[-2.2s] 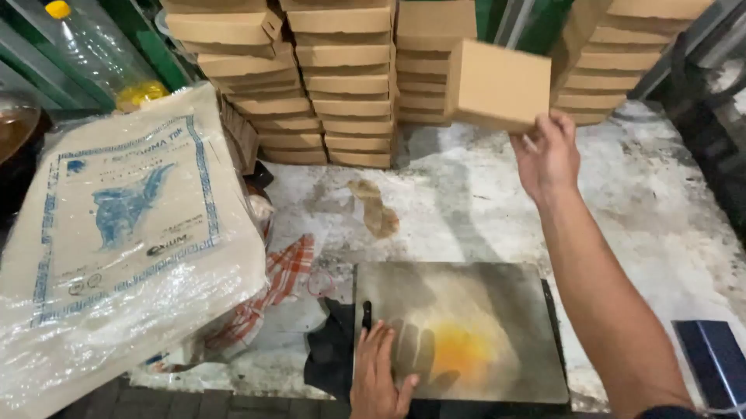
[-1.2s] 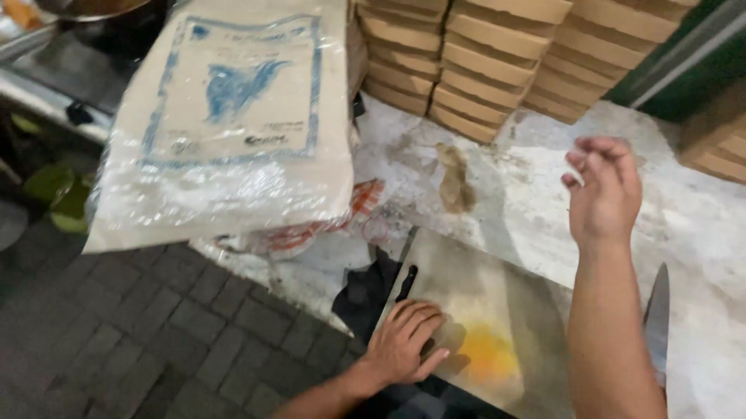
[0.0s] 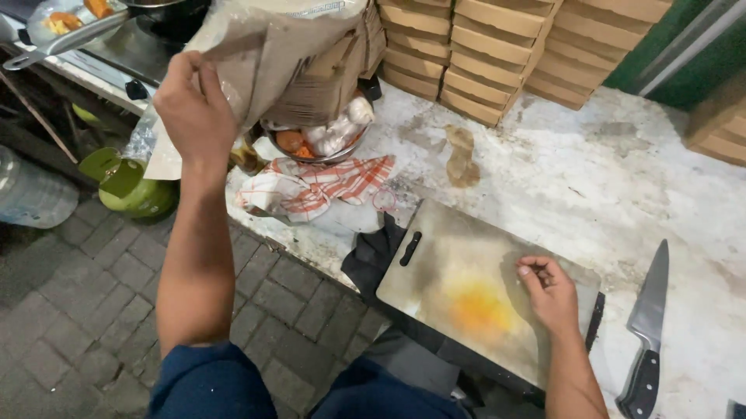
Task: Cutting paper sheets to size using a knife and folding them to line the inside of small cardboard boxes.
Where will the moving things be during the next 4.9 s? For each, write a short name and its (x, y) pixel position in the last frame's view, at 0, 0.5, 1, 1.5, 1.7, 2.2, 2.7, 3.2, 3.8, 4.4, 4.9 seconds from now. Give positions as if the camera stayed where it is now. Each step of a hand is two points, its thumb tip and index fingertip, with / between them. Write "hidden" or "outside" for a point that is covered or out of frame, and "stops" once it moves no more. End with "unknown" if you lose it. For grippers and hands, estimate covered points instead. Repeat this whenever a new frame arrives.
plastic-wrapped paper pack with blue print: (262, 52) (268, 71) (270, 66) (269, 69) (265, 69) (265, 69) (265, 69) (268, 68) (288, 94) stops
brown paper sheet: hidden hidden hidden hidden hidden hidden hidden hidden (260, 232) (440, 292) (545, 236)
left hand: (199, 64)/(210, 71) (352, 185)/(346, 157) (343, 148)/(316, 118) (285, 144)/(281, 101) (323, 166)/(288, 141) (259, 158)/(251, 162) (268, 154)/(284, 163) (250, 135)/(258, 152) (348, 318)/(341, 315) (538, 339)/(533, 336) (570, 328)/(576, 300)
right hand: (523, 269)/(522, 262) (523, 271)/(523, 262) (522, 273)/(519, 267) (523, 273)/(522, 266) (524, 273)/(523, 266) (523, 273)/(522, 267) (522, 273)/(523, 267) (522, 273)/(523, 266) (522, 273)/(520, 267) (605, 384)/(556, 332) (578, 374)/(600, 351)

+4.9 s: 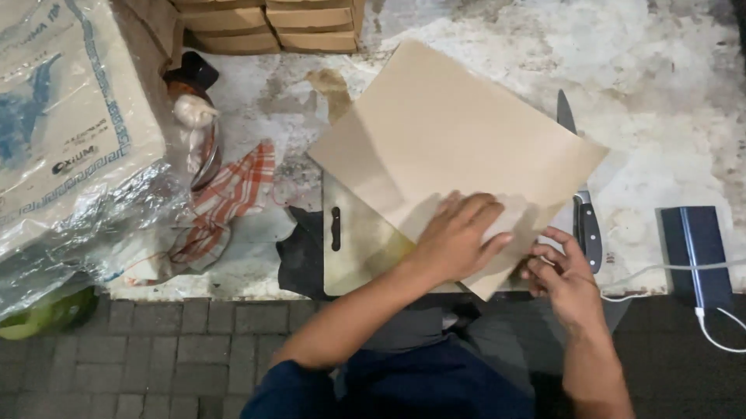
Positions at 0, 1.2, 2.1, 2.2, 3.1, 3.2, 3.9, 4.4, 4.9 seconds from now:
brown paper sheet: (449, 157) (446, 149) (425, 230) (420, 226) (420, 221) (426, 225) (427, 232) (433, 217) (432, 223)
left hand: (508, 238)/(503, 207) (434, 268)/(438, 260) (367, 302)/(373, 289) (385, 347)/(389, 279) (348, 292)/(362, 275) (354, 281)/(337, 299) (344, 270)/(340, 272) (368, 321)/(349, 261) (356, 274)/(334, 283)
right hand: (534, 262)/(544, 231) (552, 261)/(579, 233) (525, 270)/(512, 255) (532, 264)/(515, 255) (526, 283)/(526, 258) (528, 287)/(535, 256) (520, 284)/(528, 264) (526, 278)/(541, 244) (519, 278)/(525, 253)

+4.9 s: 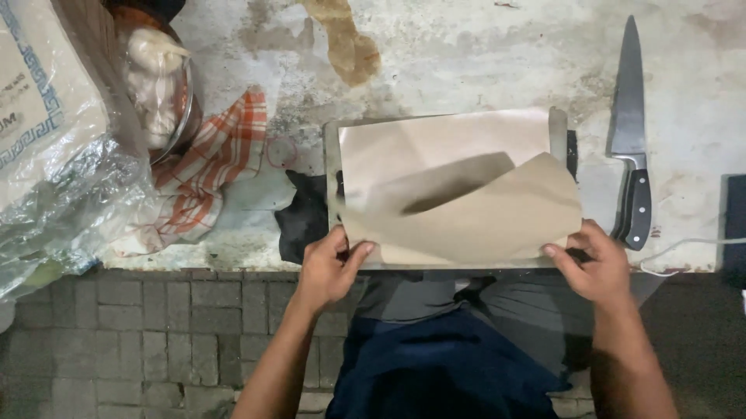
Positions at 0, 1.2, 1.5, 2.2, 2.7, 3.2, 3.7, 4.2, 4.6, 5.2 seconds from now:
left hand: (367, 247)/(342, 257) (363, 225)/(370, 211) (363, 223)/(368, 209) (395, 229)/(371, 214) (433, 250)/(371, 212) (432, 249)/(373, 209) (430, 251)/(376, 210) (450, 252)/(456, 225) (391, 261)/(407, 233) (374, 274)/(379, 229)
right hand: (549, 251)/(560, 224) (550, 222)/(551, 216) (550, 224)/(548, 217) (548, 224)/(550, 216) (548, 221)/(556, 215) (450, 256)/(459, 255) (557, 254)/(565, 256) (463, 255)/(472, 255) (530, 253)/(543, 257) (608, 239)/(650, 222)

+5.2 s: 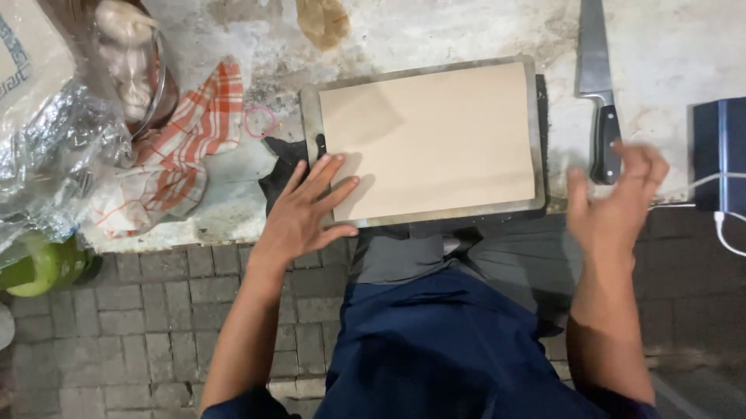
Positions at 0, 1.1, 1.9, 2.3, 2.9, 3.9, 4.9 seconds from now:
brown paper sheet: (428, 142) (394, 82) (432, 122) (436, 121) (434, 119) (427, 120) (426, 113)
black-handled chef's knife: (597, 77) (542, 196) (557, 260) (547, 298) (547, 296) (476, 233) (486, 230)
left hand: (358, 228)/(358, 179) (341, 182)/(348, 143) (455, 241)/(458, 150) (462, 245)/(461, 158) (458, 240)/(456, 158) (503, 192)/(492, 126) (502, 199)/(495, 130)
right hand: (576, 169)/(614, 147) (527, 261)/(525, 233) (560, 317)/(550, 296) (561, 351)/(550, 338) (560, 347)/(549, 337) (476, 270)/(470, 250) (483, 256)/(474, 244)

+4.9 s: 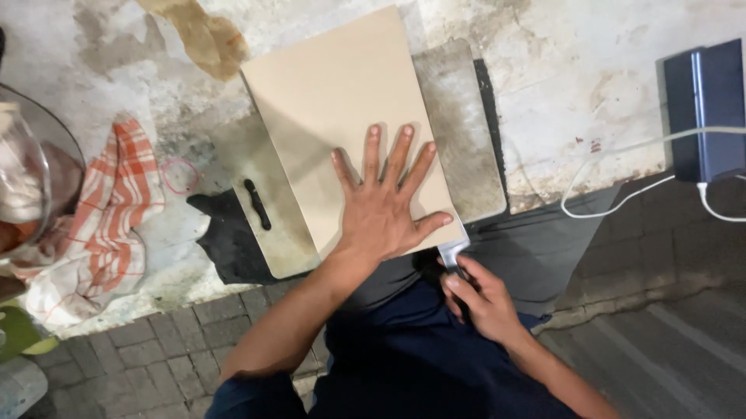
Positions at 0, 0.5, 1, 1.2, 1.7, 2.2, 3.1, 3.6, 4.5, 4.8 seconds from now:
brown paper sheet: (352, 140) (358, 151) (365, 171) (365, 170) (362, 173) (364, 186) (371, 192) (368, 200) (371, 197) (372, 194)
black-handled chef's knife: (449, 247) (465, 234) (465, 236) (461, 222) (500, 201) (520, 251) (503, 268) (504, 267) (457, 202) (455, 196)
left hand: (456, 220)/(433, 144) (455, 237)/(439, 159) (434, 174)/(427, 108) (430, 175)/(427, 109) (431, 186)/(427, 113) (418, 262)/(437, 245) (406, 287)/(419, 249) (365, 269)/(389, 234) (441, 126)/(435, 70) (441, 129)/(433, 71)
right hand: (449, 277)/(440, 260) (464, 287)/(453, 268) (457, 281)/(447, 277) (455, 271)/(446, 250) (486, 257)/(478, 239) (522, 305)/(509, 283) (514, 318)/(502, 293) (519, 322)/(503, 298) (450, 245)/(441, 245) (451, 241)/(444, 239)

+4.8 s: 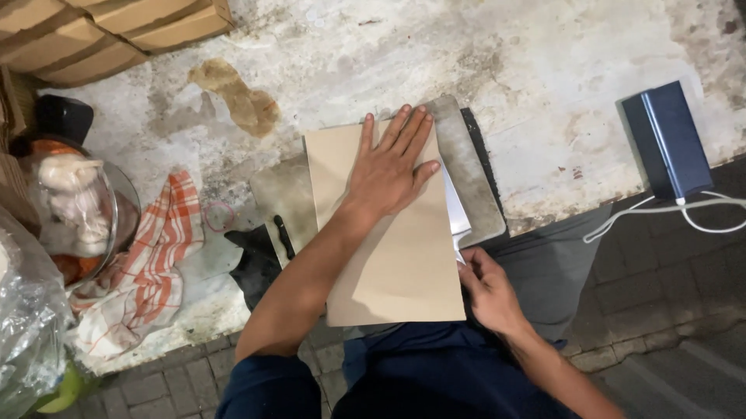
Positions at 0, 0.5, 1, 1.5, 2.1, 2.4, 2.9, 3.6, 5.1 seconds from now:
brown paper sheet: (385, 221) (380, 215) (379, 219) (379, 216) (355, 138) (326, 62) (307, 73) (338, 163) (395, 178)
brown paper sheet: hidden hidden hidden hidden (353, 149) (321, 73) (277, 97) stops
black-handled chef's knife: (457, 218) (488, 220) (484, 230) (515, 198) (512, 96) (518, 93) stops
left hand: (440, 162)/(430, 119) (434, 164)/(415, 114) (420, 150)/(423, 127) (371, 148)/(357, 108) (271, 74)/(278, 70) (215, 69)/(224, 69) (229, 106)/(224, 102) (384, 279)/(318, 239) (355, 237)/(336, 213)
right hand: (459, 263)/(453, 263) (486, 276)/(497, 283) (496, 284)/(506, 291) (521, 253)/(532, 233) (541, 144)/(546, 113) (547, 146)/(556, 114) (509, 168)/(533, 132) (415, 232)/(419, 206) (461, 212)/(478, 190)

